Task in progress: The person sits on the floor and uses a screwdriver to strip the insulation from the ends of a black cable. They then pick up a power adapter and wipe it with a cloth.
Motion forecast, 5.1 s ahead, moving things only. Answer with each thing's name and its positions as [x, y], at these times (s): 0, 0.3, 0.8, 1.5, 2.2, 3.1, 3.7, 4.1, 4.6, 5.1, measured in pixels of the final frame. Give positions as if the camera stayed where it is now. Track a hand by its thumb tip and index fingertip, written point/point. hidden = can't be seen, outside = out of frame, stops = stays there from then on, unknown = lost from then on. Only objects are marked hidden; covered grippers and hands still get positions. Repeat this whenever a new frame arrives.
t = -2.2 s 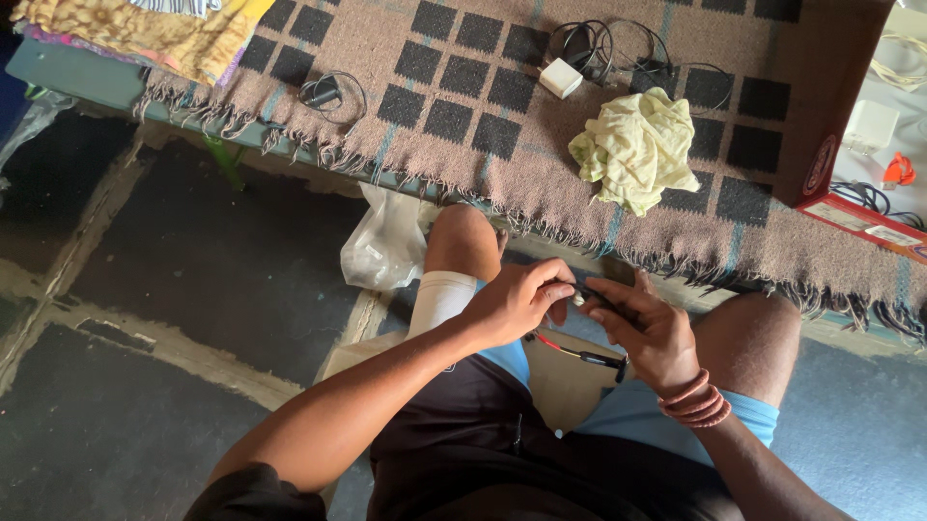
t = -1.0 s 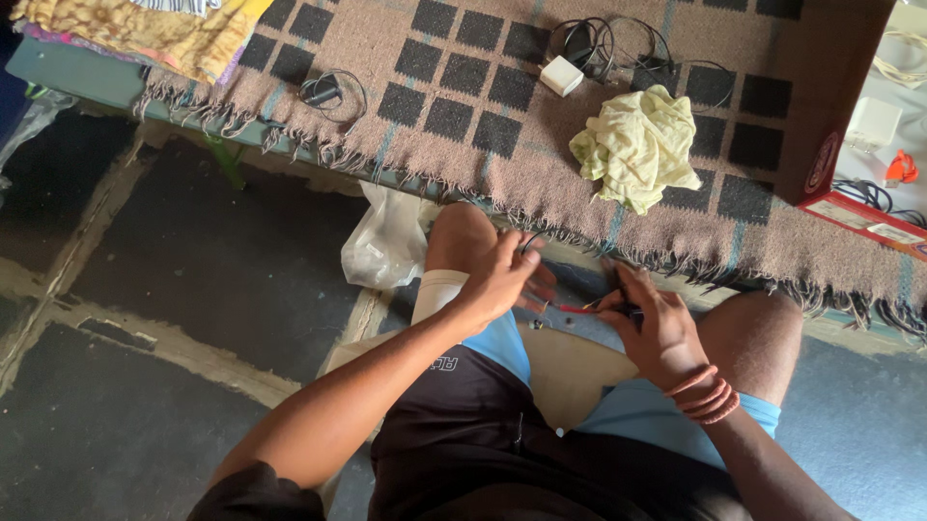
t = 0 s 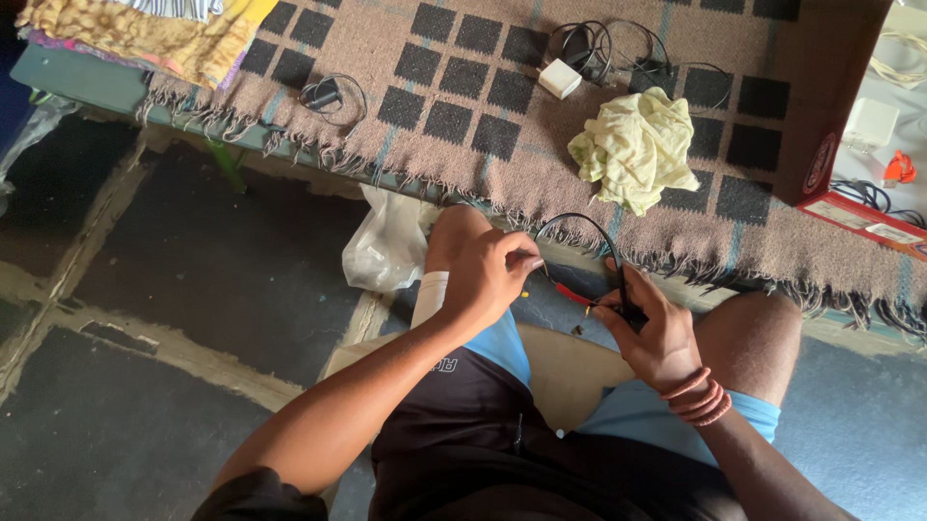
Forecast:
black neckband earphone cable with red and yellow wires: [588, 220] [581, 224] [581, 239] [587, 279] [583, 301] [586, 274] [586, 296] stops
left hand: [540, 260]/[532, 257] [534, 259]/[528, 249] [519, 249]/[518, 217] [547, 276]/[561, 242] [564, 307]/[583, 275] [552, 282]/[561, 271] [559, 299]/[572, 294] [564, 297]/[567, 297] [557, 289]/[553, 286] [564, 292]/[564, 288]
right hand: [598, 314]/[620, 259] [594, 317]/[611, 264] [589, 322]/[597, 271] [586, 351]/[591, 310] [594, 316]/[586, 284] [615, 298]/[609, 287] [577, 336]/[588, 282] [585, 330]/[589, 286] [597, 313]/[602, 286] [601, 303]/[609, 290]

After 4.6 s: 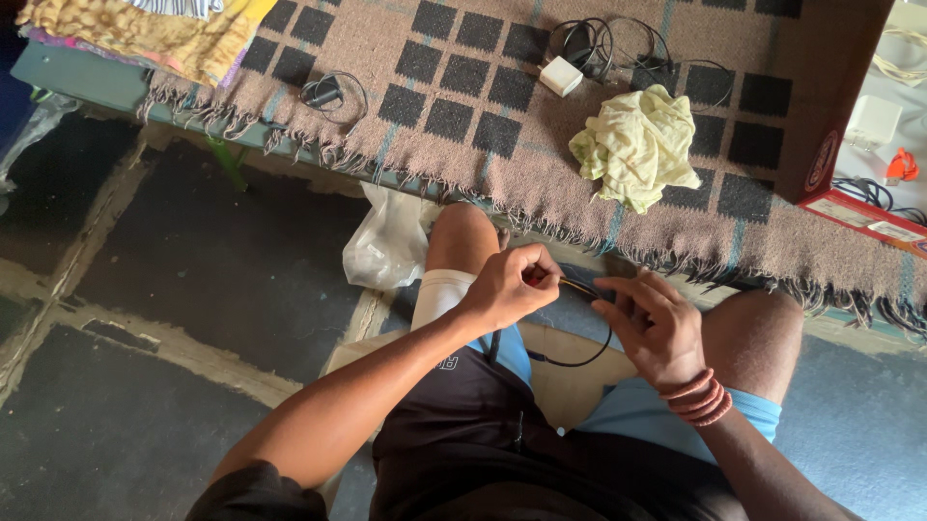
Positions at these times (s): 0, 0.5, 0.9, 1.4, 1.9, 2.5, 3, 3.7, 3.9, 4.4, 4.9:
left hand: [556, 284]/[552, 282] [563, 287]/[563, 283] [562, 289]/[560, 285] [566, 294]/[563, 288] [575, 299]/[575, 289] [579, 301]/[577, 293] [581, 302]/[578, 291] [585, 305]/[578, 293] [580, 296]/[571, 290] [579, 293]/[568, 289] [583, 304]/[579, 292]

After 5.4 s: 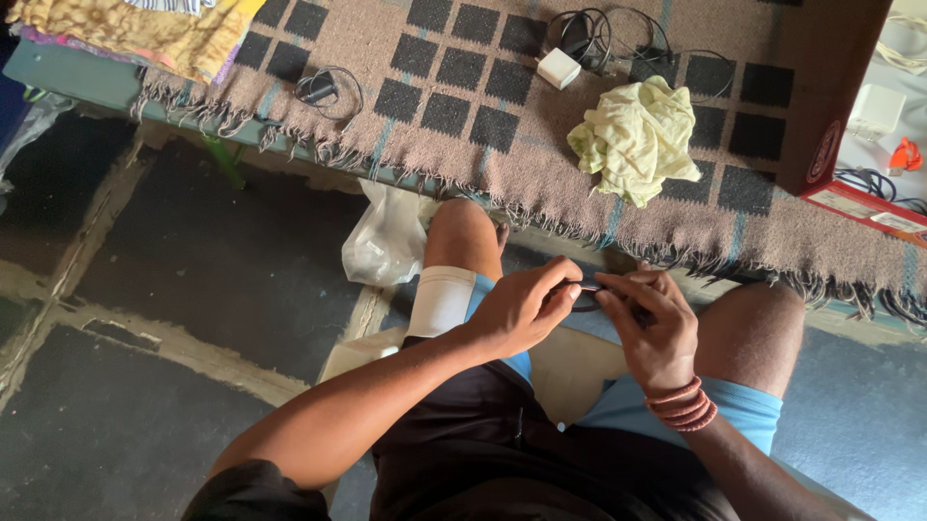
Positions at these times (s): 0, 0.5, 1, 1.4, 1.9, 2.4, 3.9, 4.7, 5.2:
left hand: [577, 295]/[571, 284] [585, 298]/[579, 282] [576, 280]/[569, 280] [570, 273]/[568, 282] [584, 292]/[577, 280] [573, 278]/[569, 280] [582, 294]/[574, 285] [578, 284]/[569, 281] [578, 295]/[556, 292]
right hand: [600, 297]/[605, 274] [609, 295]/[614, 279] [603, 297]/[606, 274] [611, 291]/[613, 272] [604, 298]/[606, 279] [605, 294]/[613, 272] [602, 298]/[610, 281] [595, 300]/[612, 279] [578, 317]/[607, 286]

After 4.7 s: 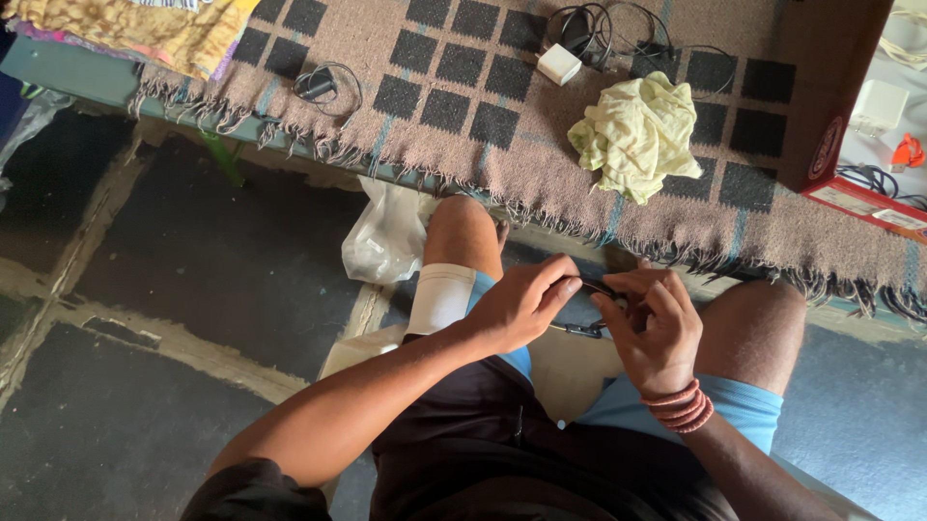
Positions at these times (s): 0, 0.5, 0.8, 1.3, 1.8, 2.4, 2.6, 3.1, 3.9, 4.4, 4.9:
left hand: [578, 284]/[570, 282] [579, 295]/[557, 292] [580, 297]/[548, 297] [578, 299]/[550, 302] [581, 297]/[553, 304] [582, 296]/[560, 306] [580, 296]/[562, 306] [581, 288]/[562, 313] [561, 256]/[564, 317] [566, 263]/[563, 292] [568, 266]/[563, 292]
right hand: [596, 300]/[612, 280] [579, 318]/[608, 286] [580, 315]/[607, 286] [587, 307]/[606, 276] [587, 313]/[596, 284] [587, 313]/[592, 286] [577, 320]/[587, 283] [576, 314]/[587, 282] [570, 331]/[580, 291] [581, 320]/[588, 279] [586, 316]/[589, 275]

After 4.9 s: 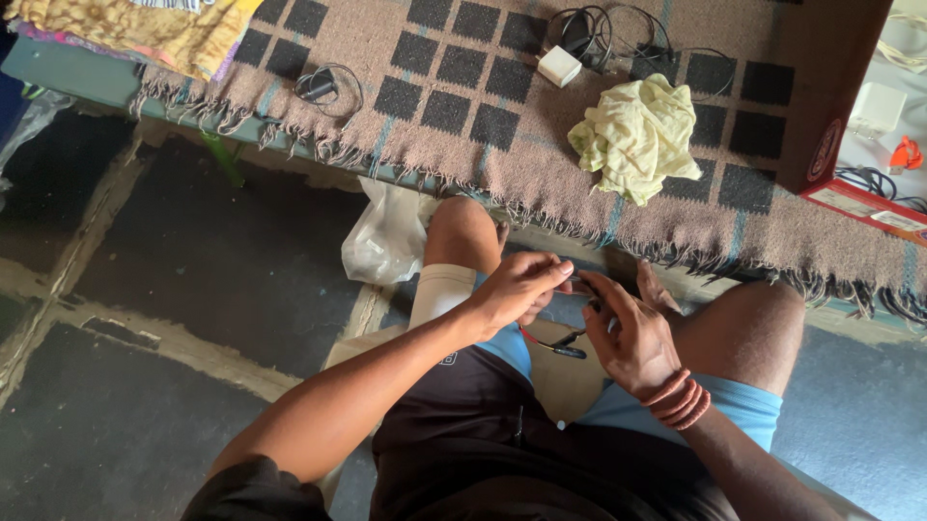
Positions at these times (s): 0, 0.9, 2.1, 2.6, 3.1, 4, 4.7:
black neckband earphone cable with red and yellow wires: [585, 291] [596, 310] [596, 288] [602, 282] [598, 288] [585, 278] [588, 279]
left hand: [567, 266]/[562, 292] [569, 268]/[574, 296] [570, 285]/[589, 284] [566, 297]/[576, 283] [565, 286]/[579, 292] [559, 272]/[569, 280] [567, 273]/[574, 288]
right hand: [585, 315]/[588, 274] [600, 292]/[588, 290] [620, 285]/[624, 276] [634, 277]/[638, 268] [632, 274]/[638, 268] [599, 294]/[614, 282] [605, 292]/[611, 278]

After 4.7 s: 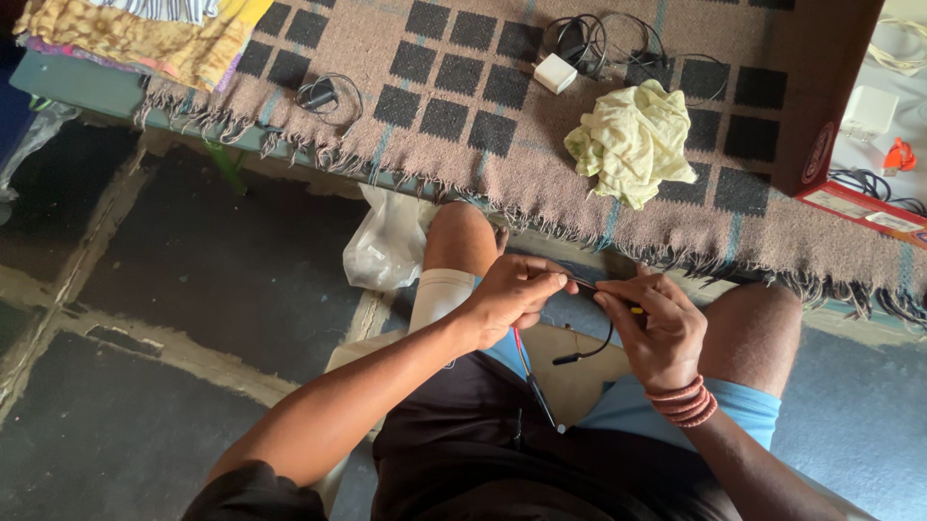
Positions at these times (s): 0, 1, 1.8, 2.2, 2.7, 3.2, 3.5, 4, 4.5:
left hand: [563, 278]/[571, 293] [569, 291]/[570, 283] [570, 284]/[581, 289] [568, 280]/[583, 289] [564, 279]/[579, 284] [562, 293]/[559, 285] [565, 295]/[556, 288] [575, 296]/[558, 299] [569, 277]/[554, 284]

